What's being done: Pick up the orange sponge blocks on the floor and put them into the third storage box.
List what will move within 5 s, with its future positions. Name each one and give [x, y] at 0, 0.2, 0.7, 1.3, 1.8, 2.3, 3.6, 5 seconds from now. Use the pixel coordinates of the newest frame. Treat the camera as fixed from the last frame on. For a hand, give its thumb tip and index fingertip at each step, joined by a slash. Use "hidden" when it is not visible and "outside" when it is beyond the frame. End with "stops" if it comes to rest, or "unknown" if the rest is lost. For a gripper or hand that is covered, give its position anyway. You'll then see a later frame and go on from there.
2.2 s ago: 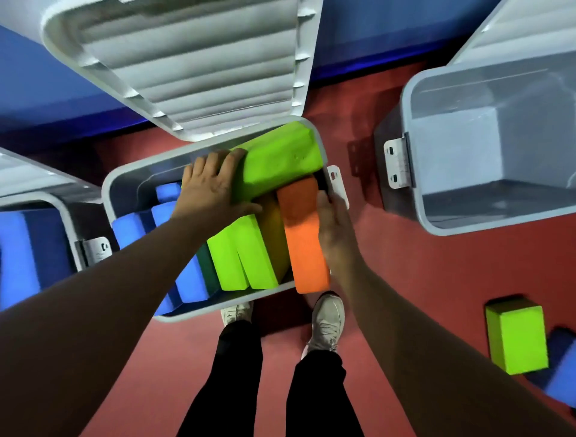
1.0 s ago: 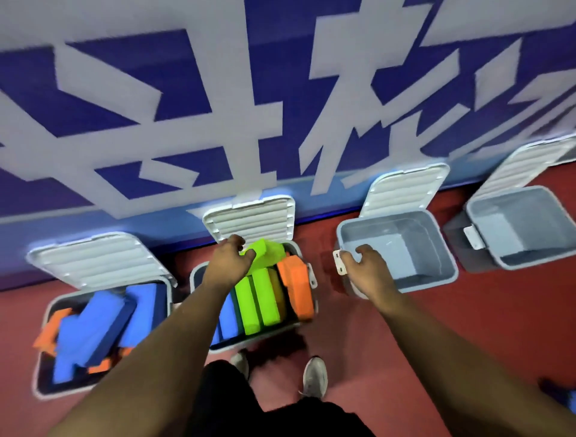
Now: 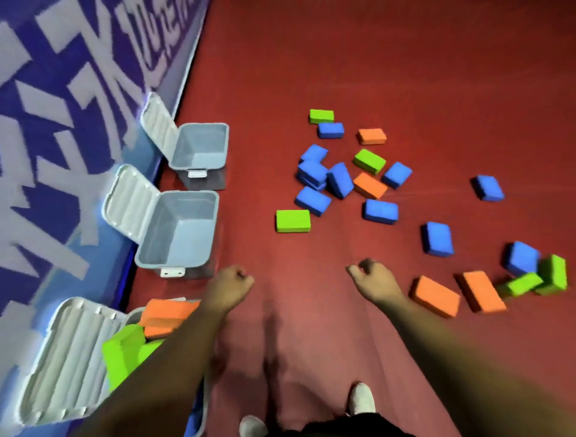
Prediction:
orange sponge block: [436, 296] [436, 296] [436, 296] [436, 296] [436, 296] [436, 296] [476, 267] [487, 224]
orange sponge block: [483, 291] [483, 291] [483, 291] [483, 291] [483, 291] [483, 291] [483, 291] [522, 243]
left hand: [252, 277]/[247, 284] [346, 264]/[343, 264] [531, 281]/[527, 280] [502, 234]/[503, 234] [487, 234]/[485, 236] [441, 276]/[434, 276] [473, 267]/[469, 271] [496, 226]/[479, 221]
right hand: [349, 266]/[358, 269] [447, 285]/[455, 291] outside outside [531, 251]/[529, 261] [477, 287]/[479, 295] [491, 277]/[488, 281] [528, 241]/[541, 248]

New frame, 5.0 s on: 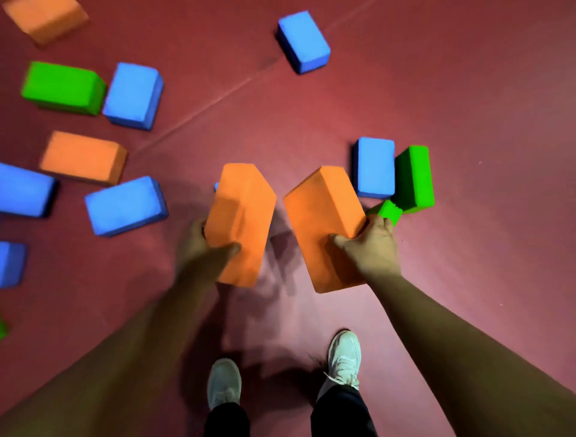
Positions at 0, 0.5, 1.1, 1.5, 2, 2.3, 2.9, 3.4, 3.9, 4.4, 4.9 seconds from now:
orange sponge block: [241, 223] hidden hidden hidden hidden hidden hidden hidden hidden outside outside
orange sponge block: [328, 228] hidden hidden hidden hidden hidden hidden hidden hidden outside outside

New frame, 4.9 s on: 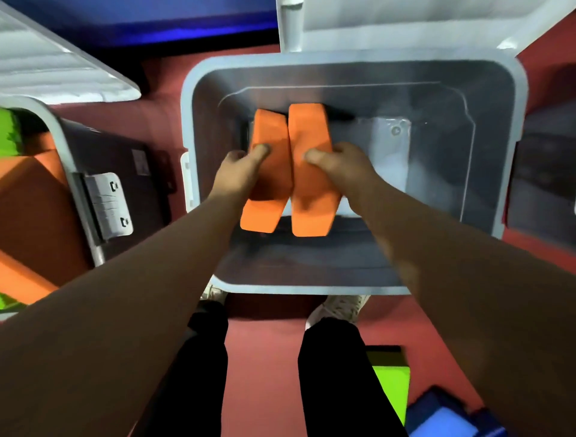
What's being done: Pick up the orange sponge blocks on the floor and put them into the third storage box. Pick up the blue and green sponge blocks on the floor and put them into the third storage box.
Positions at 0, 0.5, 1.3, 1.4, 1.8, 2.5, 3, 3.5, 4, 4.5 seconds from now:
orange sponge block: [268, 171] [263, 167] [262, 188] stops
left hand: [274, 143]/[253, 154] [264, 168]/[244, 136] [234, 130]/[229, 128] [195, 91]/[189, 94] unknown
right hand: [304, 153]/[317, 153] [298, 172]/[321, 149] [382, 126]/[415, 128] [460, 118]/[480, 133] unknown

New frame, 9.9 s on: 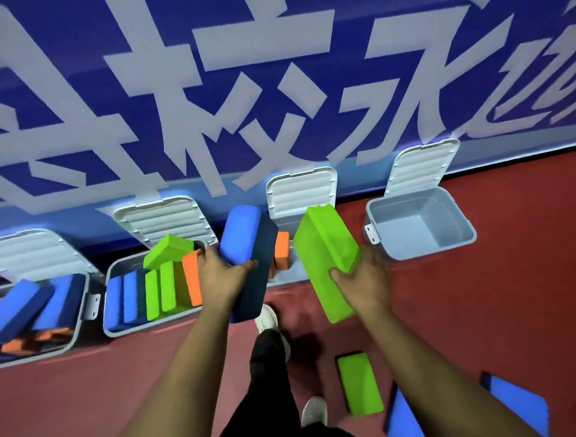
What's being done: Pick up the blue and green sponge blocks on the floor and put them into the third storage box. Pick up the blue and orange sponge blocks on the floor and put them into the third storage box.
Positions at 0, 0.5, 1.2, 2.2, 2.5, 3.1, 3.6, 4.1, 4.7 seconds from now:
blue sponge block: [248, 261] [317, 180] [311, 237] [307, 242] stops
green sponge block: [328, 261] [357, 193] [333, 239] [322, 247] stops
left hand: [256, 262]/[226, 249] [322, 181]/[307, 173] [318, 227]/[304, 230] [308, 208]/[306, 208] [320, 148]/[316, 150] [335, 125]/[333, 128] [385, 262]/[383, 265] outside outside
right hand: [331, 273]/[356, 260] [360, 192]/[377, 198] [328, 231]/[339, 230] [344, 206]/[346, 213] [380, 151]/[380, 160] [409, 150]/[414, 163] [454, 377]/[443, 386] outside outside

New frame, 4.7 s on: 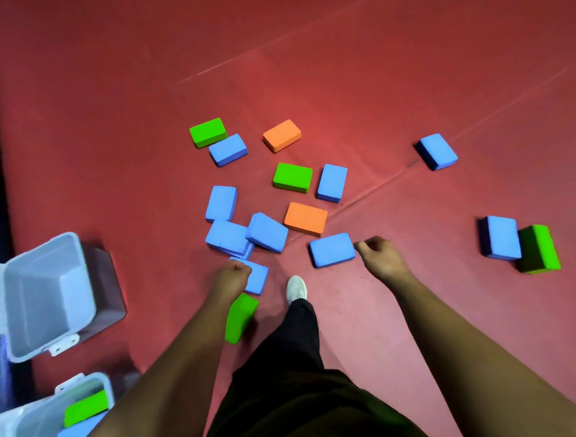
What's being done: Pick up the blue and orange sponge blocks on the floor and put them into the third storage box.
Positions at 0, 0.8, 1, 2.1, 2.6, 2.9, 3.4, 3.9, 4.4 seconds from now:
blue sponge block: [332, 250] [332, 250] [332, 250] [317, 216] [284, 215] [279, 222] [270, 194] [253, 99] [270, 100]
orange sponge block: [305, 218] [305, 218] [305, 218] [305, 218] [309, 215] [305, 217] [307, 184] [312, 85] [331, 69]
left hand: [247, 270]/[245, 281] [333, 191]/[325, 199] [328, 208]/[323, 218] [308, 221]/[295, 224] [293, 221]/[282, 225] [288, 229]/[275, 231] [277, 200]/[260, 200] [261, 111]/[234, 107] [291, 112]/[246, 119]
right hand: [357, 243]/[360, 246] [386, 190]/[388, 198] [370, 201]/[374, 208] [333, 214]/[334, 218] [312, 212]/[322, 224] [306, 221]/[317, 228] [310, 183]/[323, 179] [320, 82]/[339, 71] [351, 58]/[372, 39]

